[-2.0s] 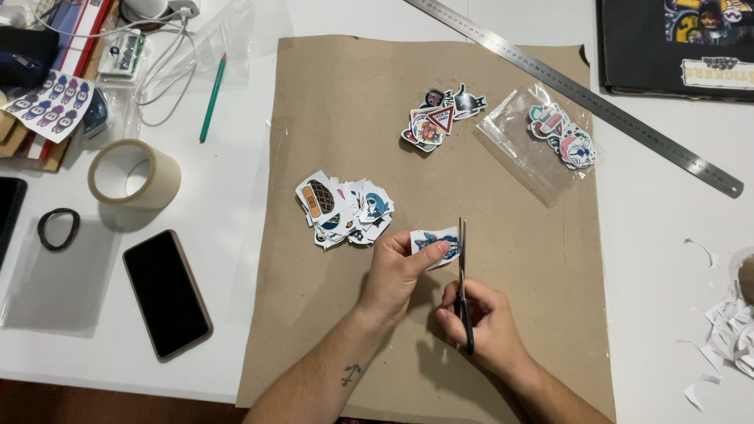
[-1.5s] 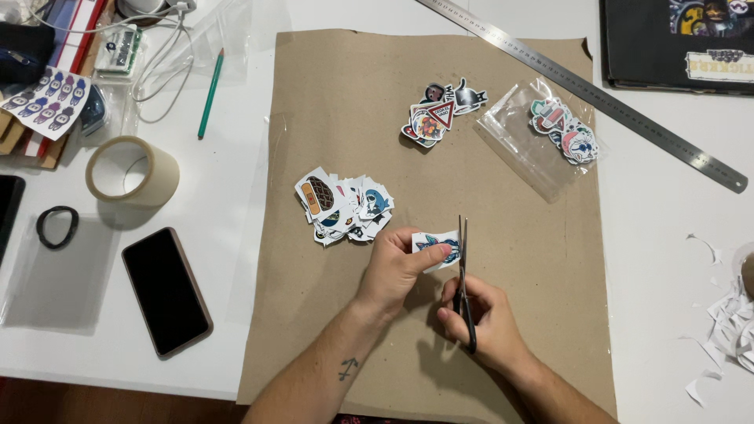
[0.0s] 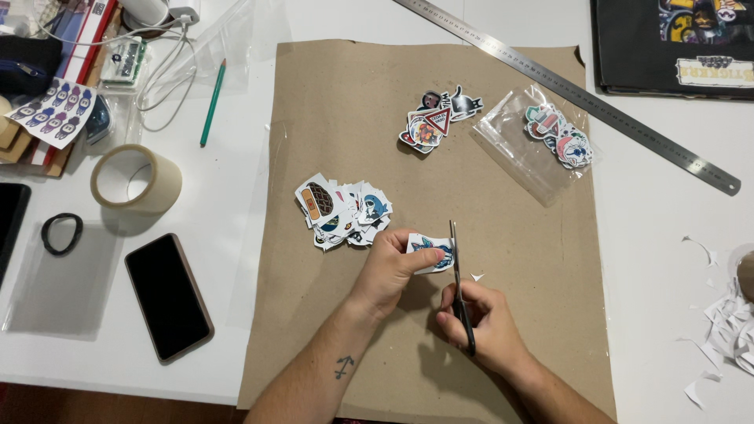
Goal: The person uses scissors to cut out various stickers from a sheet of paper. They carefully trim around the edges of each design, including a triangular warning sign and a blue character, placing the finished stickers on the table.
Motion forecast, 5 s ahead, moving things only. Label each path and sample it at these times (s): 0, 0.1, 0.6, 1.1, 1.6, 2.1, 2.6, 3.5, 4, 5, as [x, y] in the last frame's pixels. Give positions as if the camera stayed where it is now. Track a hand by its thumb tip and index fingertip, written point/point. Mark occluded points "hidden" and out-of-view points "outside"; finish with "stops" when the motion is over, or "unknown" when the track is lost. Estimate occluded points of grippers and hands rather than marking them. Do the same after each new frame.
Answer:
blue cat sticker: [431, 252] [432, 254] [434, 254] [431, 248] [439, 240] [441, 242] [439, 241] [440, 239] [441, 240] [441, 249]
left hand: [445, 254]/[433, 253] [445, 256]/[437, 255] [447, 258]/[440, 254] [444, 251]/[443, 249] [450, 249]/[451, 250] [455, 251]/[447, 265] [453, 252]/[450, 257] [449, 249]/[448, 250] [452, 251]/[450, 251] [450, 262]/[443, 264]

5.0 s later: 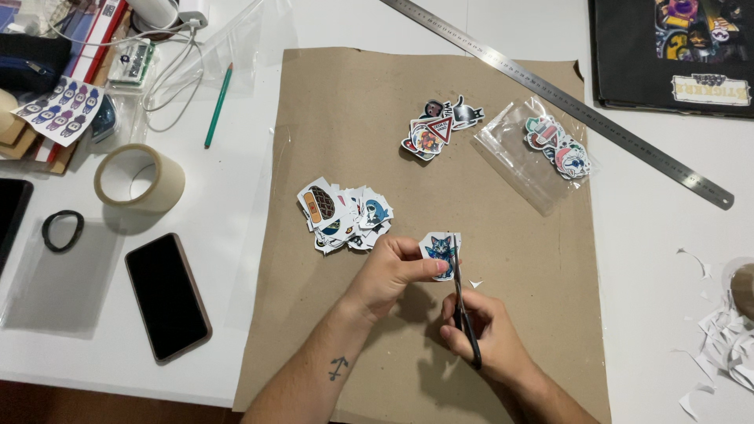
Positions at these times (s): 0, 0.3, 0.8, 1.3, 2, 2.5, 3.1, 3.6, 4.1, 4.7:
left hand: [449, 268]/[442, 269] [446, 268]/[426, 272] [438, 250]/[439, 251] [441, 252]/[442, 255] [444, 255]/[444, 258] [446, 256]/[446, 259] [445, 256]/[444, 259] [447, 261]/[445, 263] [447, 259]/[445, 260] [443, 254]/[443, 253]

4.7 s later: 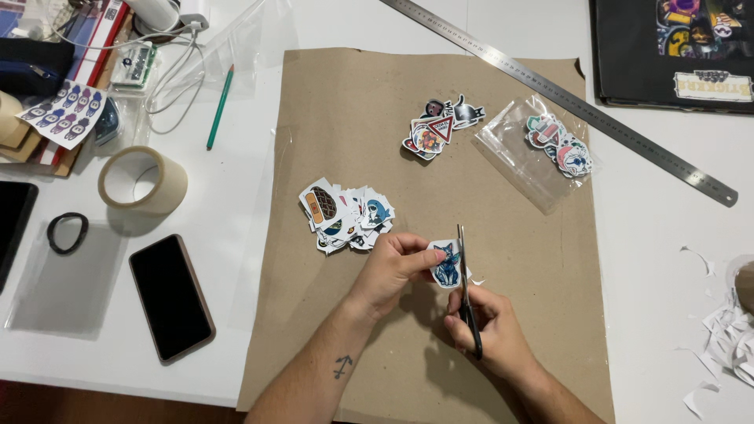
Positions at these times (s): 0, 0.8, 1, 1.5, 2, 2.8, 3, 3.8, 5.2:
blue cat sticker: [447, 263] [452, 246] [453, 249] [455, 251] [446, 247] [448, 253] [448, 254] [460, 259] [462, 266]
left hand: [445, 254]/[445, 254] [452, 253]/[454, 257] [456, 257]/[452, 268] [457, 257]/[446, 272] [445, 246]/[441, 250] [449, 252]/[447, 251] [449, 252]/[448, 252] [462, 267]/[463, 262] [475, 278]/[468, 283]

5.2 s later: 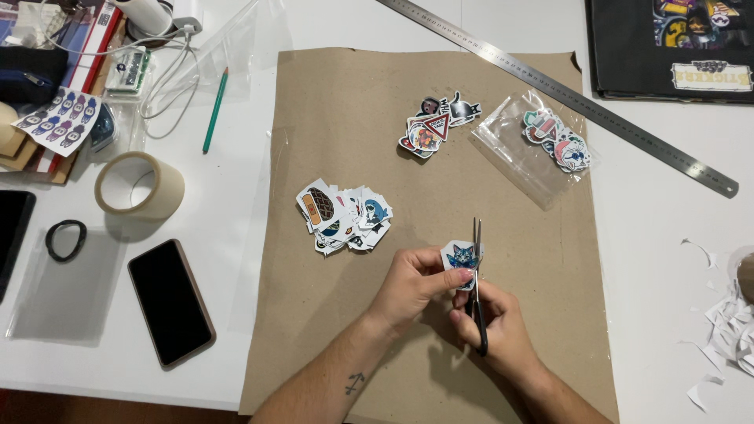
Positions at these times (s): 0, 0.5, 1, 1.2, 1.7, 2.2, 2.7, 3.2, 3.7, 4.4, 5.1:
black-handled scissors: [476, 294] [475, 294] [469, 296] [465, 298] [456, 304] [460, 302] [461, 301] [464, 300] [468, 298] [472, 294] [473, 294]
blue cat sticker: [461, 264] [455, 252] [445, 243] [439, 240] [429, 241] [437, 251] [438, 251] [444, 257] [446, 257] [455, 260] [458, 261]
left hand: [473, 275]/[467, 281] [457, 261]/[457, 255] [446, 249]/[446, 241] [438, 242]/[439, 239] [430, 236]/[424, 246] [439, 247]/[434, 251] [440, 247]/[435, 253] [446, 254]/[440, 257] [449, 257]/[443, 259] [455, 262]/[453, 262] [457, 267]/[456, 264]
right hand: [450, 311]/[462, 313] [449, 311]/[461, 311] [446, 314]/[455, 314] [445, 318]/[453, 315] [438, 330]/[447, 326] [438, 325]/[448, 323] [439, 325]/[449, 322] [442, 324]/[448, 319] [446, 322]/[454, 316] [448, 316]/[458, 312] [448, 313]/[460, 312]

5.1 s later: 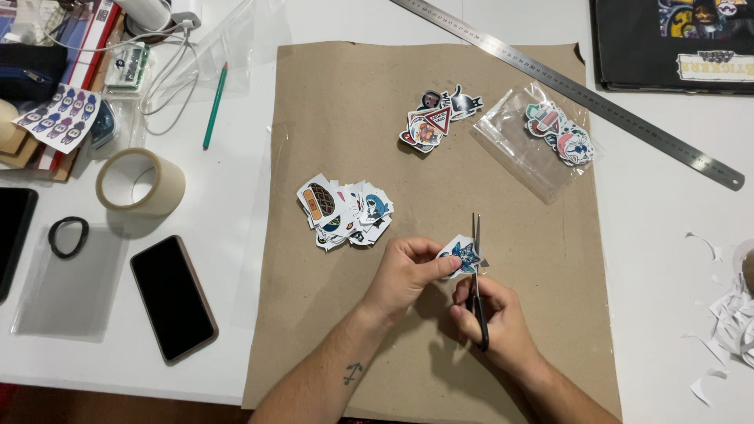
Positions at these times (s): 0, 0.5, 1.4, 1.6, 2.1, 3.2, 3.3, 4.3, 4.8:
black-handled scissors: [475, 289] [472, 291] [455, 302] [457, 302] [456, 299] [466, 294] [467, 293] [471, 292] [460, 298]
blue cat sticker: [459, 256] [448, 249] [428, 239] [433, 244] [433, 245] [444, 253] [446, 254] [448, 254] [433, 242]
left hand: [458, 261]/[457, 258] [450, 248]/[445, 250] [432, 233]/[427, 241] [438, 239]/[431, 249] [440, 240]/[438, 244] [450, 247]/[441, 259] [450, 250]/[443, 260] [451, 249]/[446, 258] [437, 234]/[427, 251]
right hand: [449, 308]/[462, 306] [448, 310]/[460, 310] [438, 329]/[448, 326] [437, 327]/[449, 325] [438, 327]/[448, 324] [443, 318]/[453, 314] [443, 316]/[454, 314] [446, 313]/[459, 314] [441, 322]/[453, 322]

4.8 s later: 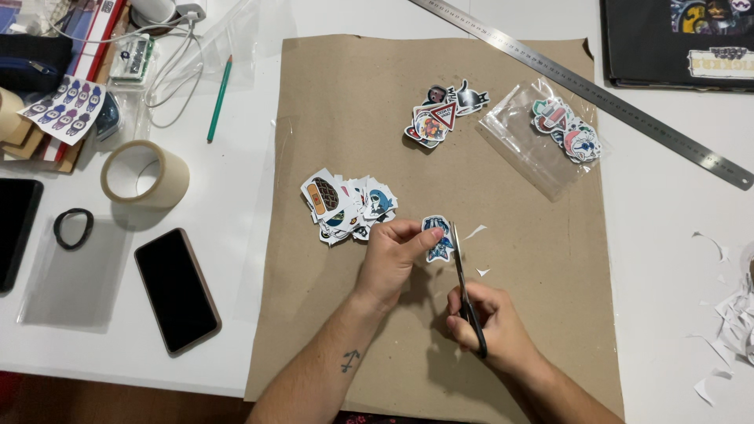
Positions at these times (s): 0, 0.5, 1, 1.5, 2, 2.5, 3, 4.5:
blue cat sticker: [437, 238] [436, 238] [441, 245] [445, 250] [450, 255] [453, 259] [455, 258] [448, 250]
left hand: [442, 231]/[431, 247] [441, 231]/[436, 241] [449, 240]/[448, 246] [453, 245]/[450, 251] [457, 250]/[454, 255] [460, 255]/[459, 259] [462, 252]/[456, 264] [454, 244]/[449, 242]

